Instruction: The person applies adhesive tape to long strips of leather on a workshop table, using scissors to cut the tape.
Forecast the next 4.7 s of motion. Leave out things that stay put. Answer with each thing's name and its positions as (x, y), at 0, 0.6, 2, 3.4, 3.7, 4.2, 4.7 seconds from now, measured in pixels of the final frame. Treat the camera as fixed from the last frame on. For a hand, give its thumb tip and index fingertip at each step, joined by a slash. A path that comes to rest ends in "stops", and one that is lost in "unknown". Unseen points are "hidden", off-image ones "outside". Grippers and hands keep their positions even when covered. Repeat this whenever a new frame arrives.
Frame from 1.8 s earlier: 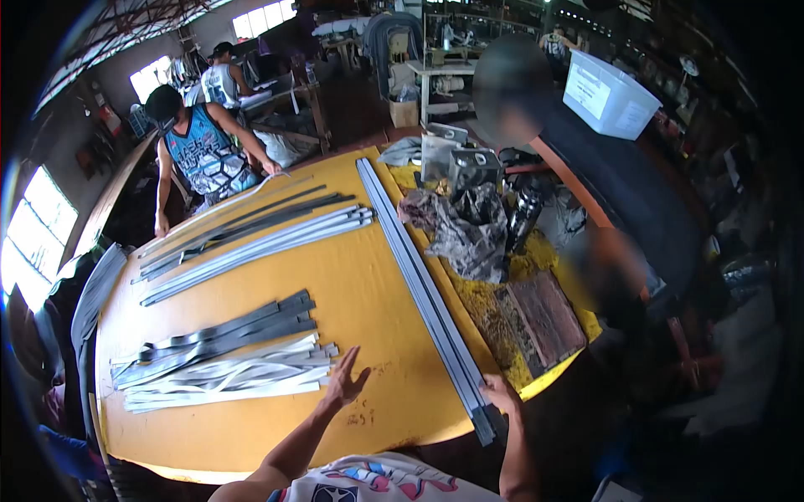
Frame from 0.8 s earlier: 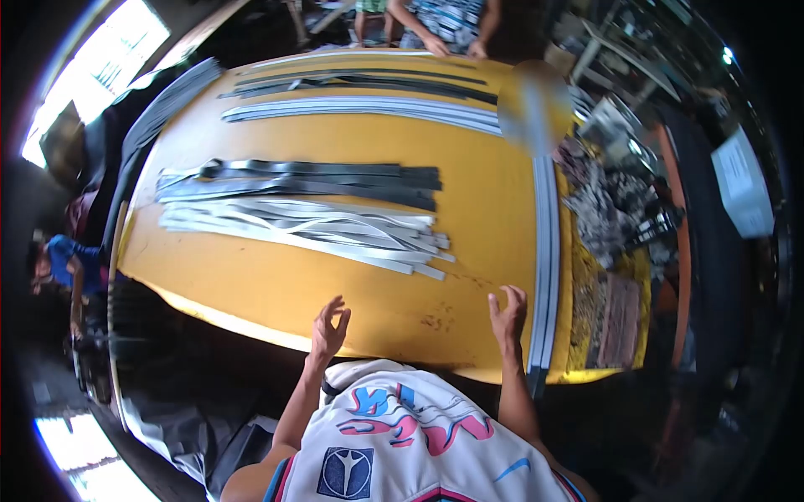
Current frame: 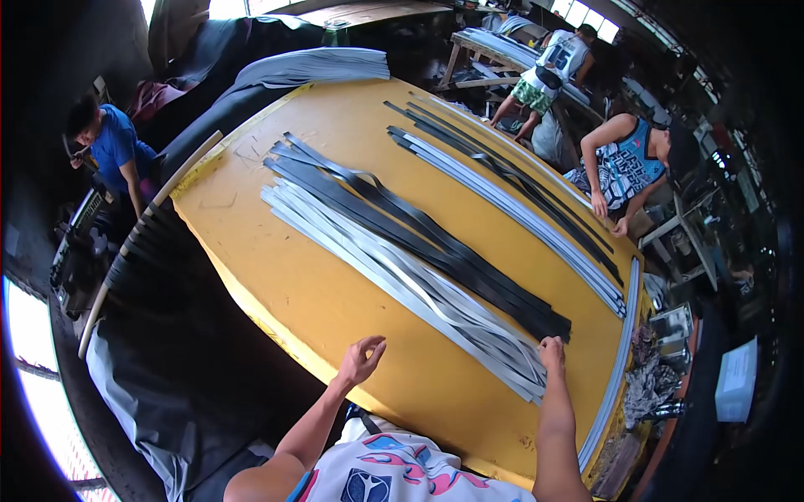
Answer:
black leather strip: hidden (425, 256) (407, 267) (357, 343) (370, 362) (376, 369) (376, 369)
left hand: (384, 346)/(382, 340) (395, 335)/(394, 331) (305, 161)/(318, 158) (309, 301)/(286, 285) (298, 295)/(276, 279) (395, 382)/(376, 359) (330, 452)/(302, 444)
right hand: (537, 348)/(542, 340) (540, 341)/(548, 331) (533, 379)/(534, 366) (516, 436)/(531, 430) (496, 428)/(514, 424) (545, 383)/(550, 378) (523, 358)/(528, 348)

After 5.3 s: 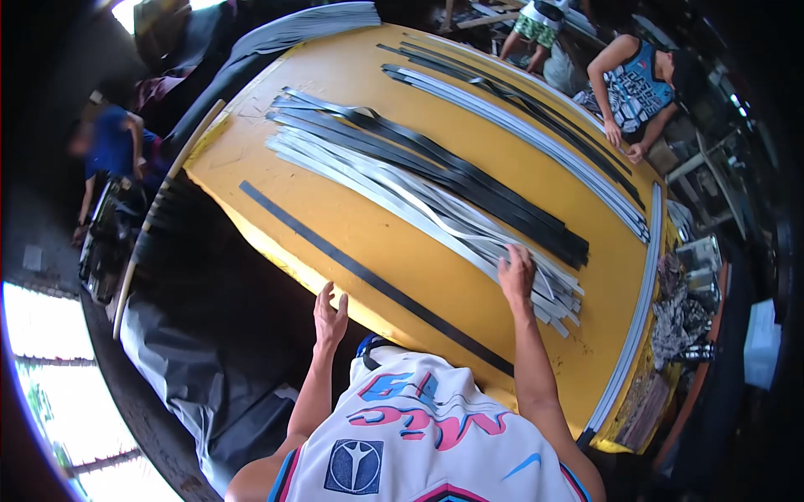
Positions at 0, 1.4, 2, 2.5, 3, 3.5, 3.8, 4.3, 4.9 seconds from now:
white tape strip: hidden (428, 216) (409, 220) (349, 250) (130, 315) (58, 386) (146, 381) (242, 343) (380, 468)
left hand: (344, 296)/(330, 282) (322, 148)/(331, 147) (222, 118)/(233, 111) (59, 177)/(61, 165) unknown
right hand: (503, 259)/(508, 247) (553, 297)/(556, 275) (568, 328)/(571, 320) (556, 305)/(561, 301) (561, 312)/(566, 310) (294, 411)/(290, 354) (239, 404)/(232, 334) (376, 414)/(388, 411) (443, 490)/(443, 478)

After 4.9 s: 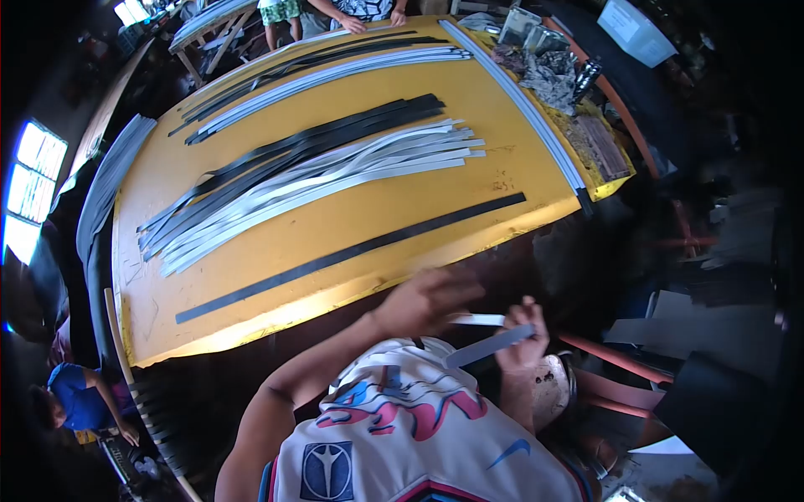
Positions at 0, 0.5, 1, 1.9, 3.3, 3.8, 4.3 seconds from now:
black leather strip: (364, 247) (363, 257) (355, 263) (344, 271) (364, 272) stops
white tape strip: (484, 348) (477, 354) (431, 358) (434, 333) (205, 320) (216, 317) (235, 325)
left hand: (463, 317)/(478, 288) (400, 273)/(397, 242) (224, 293)/(207, 281) (226, 307)/(210, 292) (175, 335)/(176, 330) (184, 336)/(177, 320) (208, 329)/(203, 318)
right hand: (542, 308)/(529, 300) (587, 362)/(579, 350) (543, 392)/(539, 377) (554, 366)/(546, 349) (199, 326)/(199, 322) (190, 322)/(195, 319) (209, 321)/(216, 316)

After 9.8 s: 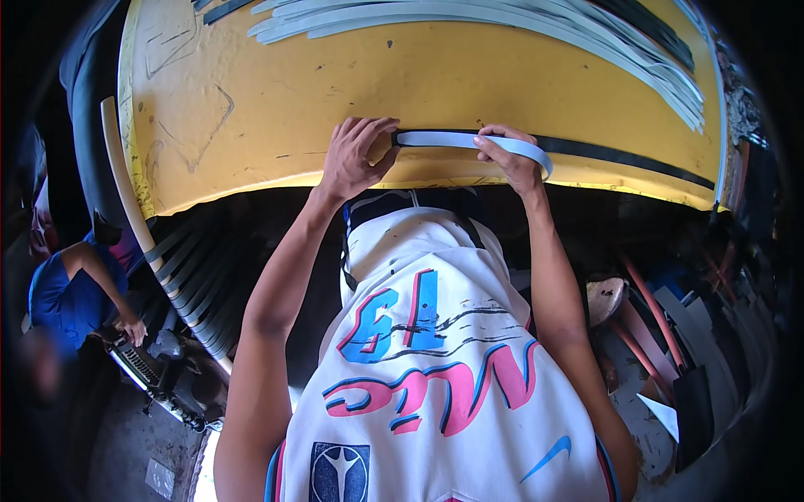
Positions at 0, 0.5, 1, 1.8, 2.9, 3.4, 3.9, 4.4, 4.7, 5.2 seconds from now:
white tape strip: (539, 156) (539, 155) (539, 157) (539, 159) (538, 159) (535, 158) (550, 160) (627, 174) (619, 176) (616, 179)
left hand: (393, 149)/(395, 121) (398, 145)/(401, 132) (399, 145)/(401, 134) (400, 145)/(404, 133) (399, 148)/(406, 134) (463, 181)/(454, 136) (459, 177)/(435, 133) (453, 171)/(438, 132) (449, 149)/(448, 125) (458, 148)/(462, 132)
right hand: (478, 140)/(480, 136) (478, 141)/(479, 136) (478, 140)/(479, 136) (478, 139)/(479, 136) (477, 137)/(480, 134) (476, 135)/(480, 135) (520, 139)/(513, 131) (619, 166)/(613, 149) (608, 170)/(606, 157) (600, 173)/(602, 163)

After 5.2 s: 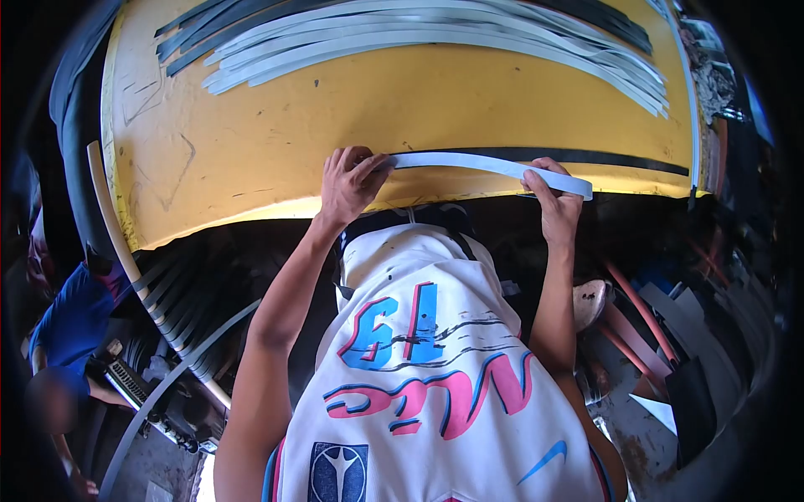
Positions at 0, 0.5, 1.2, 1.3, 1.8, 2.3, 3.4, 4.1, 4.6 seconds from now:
white tape strip: (549, 178) (549, 178) (552, 175) (553, 175) (553, 171) (547, 167) (552, 164) (552, 162) (545, 159)
left hand: (386, 172)/(386, 156) (410, 170)/(411, 151) (412, 168)/(413, 153) (412, 169)/(412, 154) (413, 169)/(413, 154) (411, 168)/(413, 154) (412, 168)/(421, 154) (405, 174)/(426, 159) (476, 197)/(482, 157)
right hand: (529, 175)/(532, 164) (526, 174)/(528, 164) (522, 169)/(525, 160) (522, 168)/(526, 160) (521, 164)/(525, 157) (520, 161)/(524, 154) (517, 156)/(521, 151) (514, 155)/(520, 149) (511, 154)/(520, 142)

